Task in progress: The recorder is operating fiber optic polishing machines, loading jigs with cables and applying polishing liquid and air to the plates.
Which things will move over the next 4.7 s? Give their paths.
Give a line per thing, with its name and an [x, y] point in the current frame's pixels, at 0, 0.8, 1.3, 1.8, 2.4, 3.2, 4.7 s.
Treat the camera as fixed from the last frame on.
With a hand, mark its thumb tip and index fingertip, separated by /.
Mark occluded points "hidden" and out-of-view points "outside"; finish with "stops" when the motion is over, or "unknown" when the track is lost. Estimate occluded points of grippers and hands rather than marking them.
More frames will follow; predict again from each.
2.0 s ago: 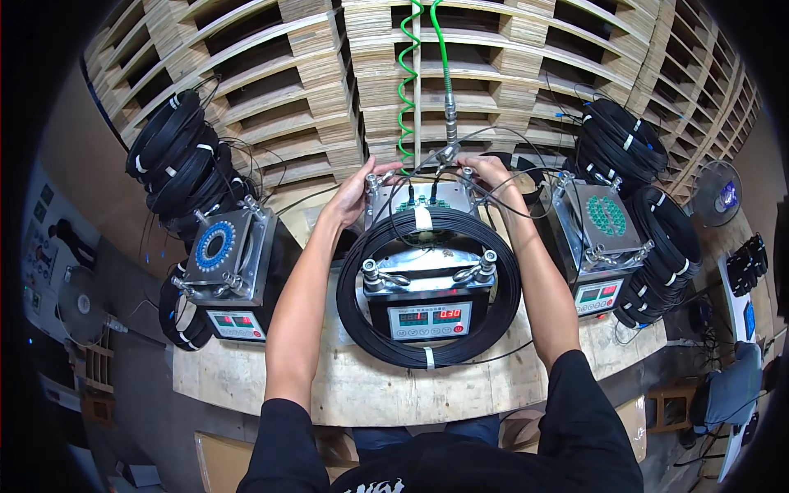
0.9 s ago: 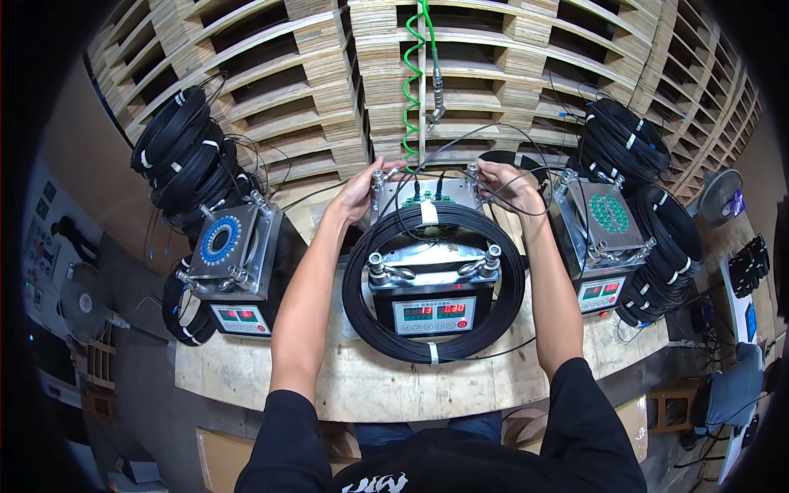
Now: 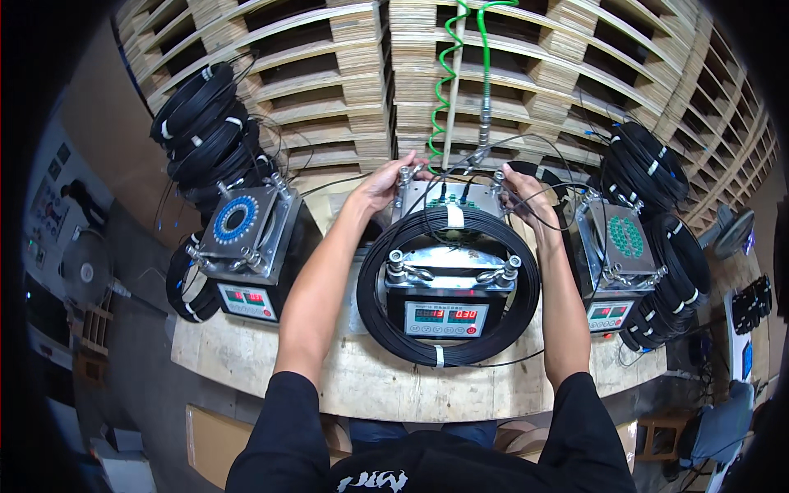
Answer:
steel clamp lever: [413, 271] [413, 271] [413, 271] [394, 275] [383, 276] [383, 266] [382, 266]
steel clamp lever: [494, 275] [494, 275] [494, 275] [492, 270] [491, 270] [522, 276] [524, 281]
left hand: [410, 151]/[427, 164] [388, 157]/[397, 162] [376, 228]/[368, 207] [403, 277]/[393, 274] [382, 280]/[374, 264] [375, 270]/[374, 268] [373, 267]/[373, 266]
right hand: [505, 165]/[504, 180] [505, 163]/[505, 179] [530, 200]/[525, 196] [489, 284]/[494, 263] [489, 286]/[495, 264] [526, 280]/[535, 275] [458, 365]/[466, 333]

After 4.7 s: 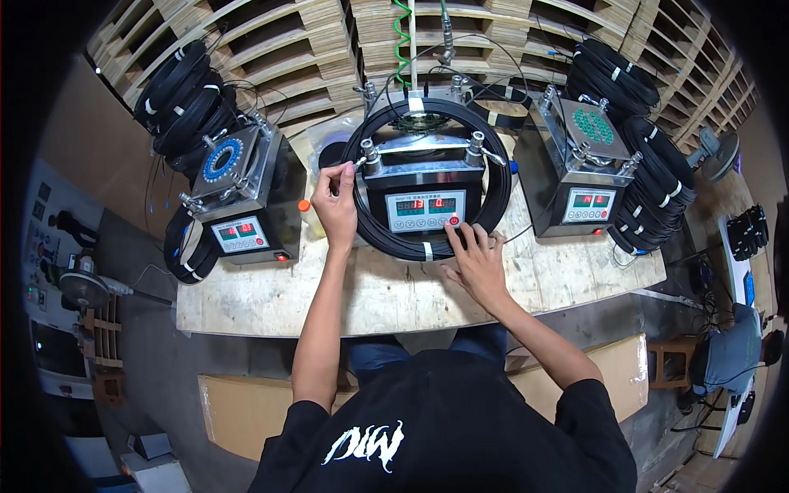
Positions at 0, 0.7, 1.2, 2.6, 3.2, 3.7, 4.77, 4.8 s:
left hand: [350, 167]/[351, 169] [350, 167]/[352, 169] [365, 244]/[373, 232] [339, 108]/[357, 111] [353, 91]/[357, 91] [331, 105]/[340, 107] [357, 74]/[361, 90] [354, 73]/[358, 89]
right hand: [448, 263]/[450, 226] [460, 250]/[453, 223] [475, 269]/[473, 262] [486, 109]/[476, 102] [467, 77]/[463, 84] [506, 105]/[504, 106] [465, 97]/[457, 100] [463, 94]/[455, 98]

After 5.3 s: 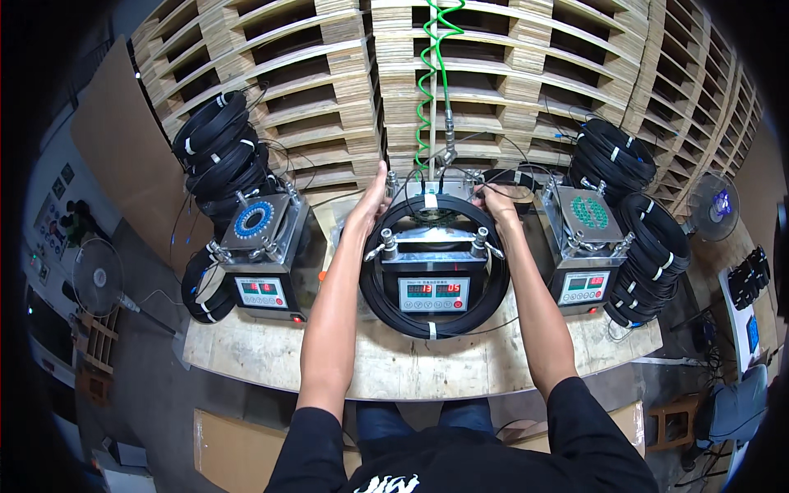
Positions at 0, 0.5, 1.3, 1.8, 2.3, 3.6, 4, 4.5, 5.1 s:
left hand: [380, 164]/[383, 180] [378, 171]/[388, 189] [379, 171]/[374, 181] [377, 168]/[380, 179] [380, 169]/[391, 181] [364, 170]/[396, 181] [351, 173]/[378, 179] [349, 175]/[376, 185] [360, 174]/[390, 184]
right hand: [481, 186]/[471, 189] [482, 189]/[474, 186] [485, 190]/[478, 186] [492, 181]/[479, 183] [471, 180]/[465, 188] [497, 170]/[475, 178] [492, 172]/[474, 177] [491, 174]/[489, 168] [490, 176]/[482, 173]

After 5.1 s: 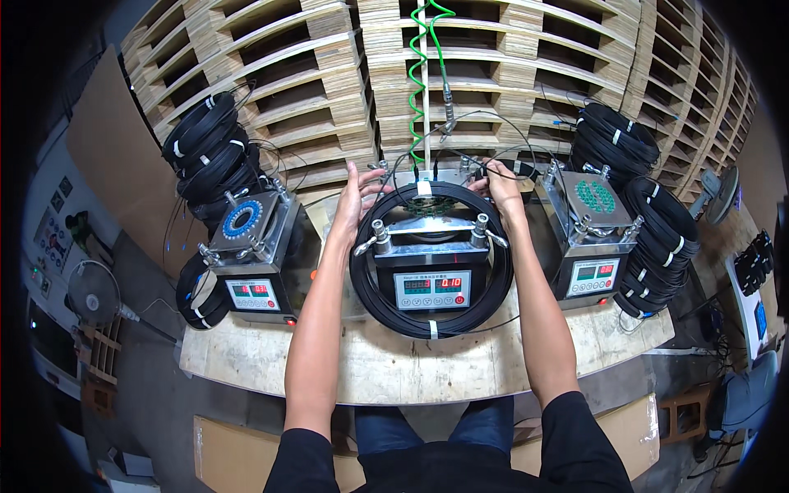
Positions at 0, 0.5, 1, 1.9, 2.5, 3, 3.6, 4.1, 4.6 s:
left hand: [350, 164]/[384, 174] [348, 164]/[378, 169] [348, 167]/[366, 172] [352, 163]/[365, 166] [347, 166]/[373, 172] [357, 163]/[381, 171] [359, 162]/[375, 170] [360, 163]/[369, 173] [354, 166]/[360, 171]

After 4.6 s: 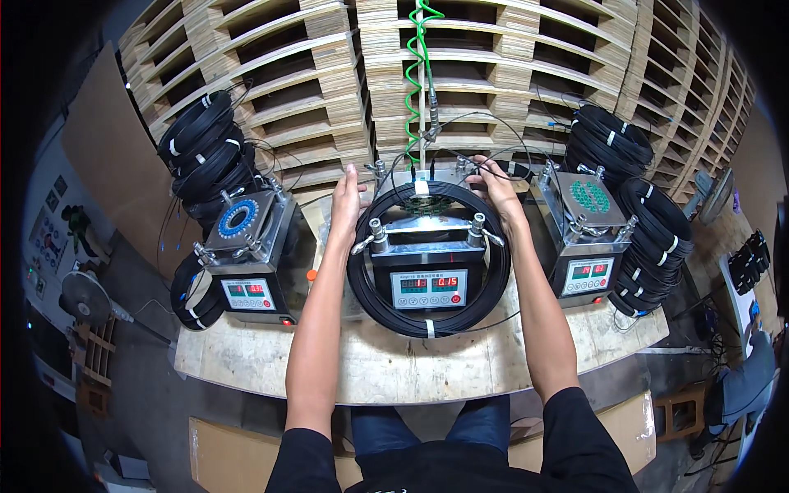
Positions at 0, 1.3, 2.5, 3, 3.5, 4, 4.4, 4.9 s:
left hand: [351, 165]/[357, 170] [352, 167]/[361, 170] [376, 153]/[380, 165] [365, 156]/[370, 163] [357, 160]/[367, 173] [377, 158]/[381, 158] [374, 158]/[371, 161] [373, 158]/[364, 156]

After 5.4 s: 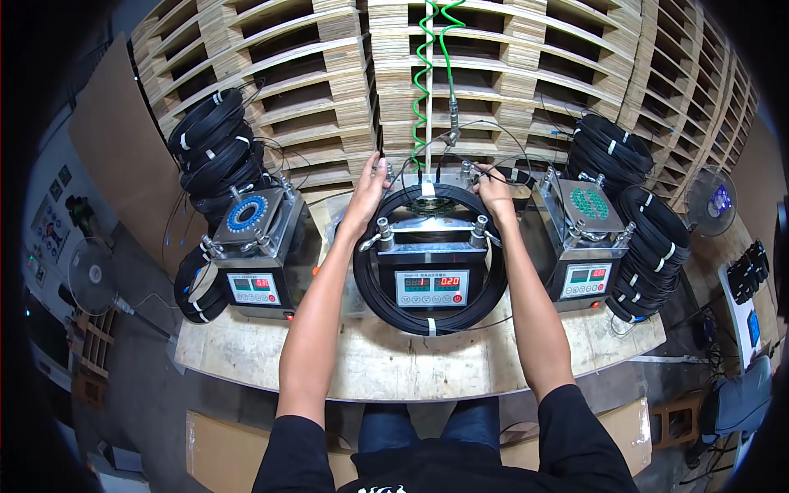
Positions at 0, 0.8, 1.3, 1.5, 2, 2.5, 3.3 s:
left hand: [385, 161]/[378, 157] [360, 157]/[384, 167] [363, 158]/[385, 166] [371, 159]/[390, 169] [376, 162]/[386, 169] [378, 165]/[379, 166] [369, 166]/[376, 168]

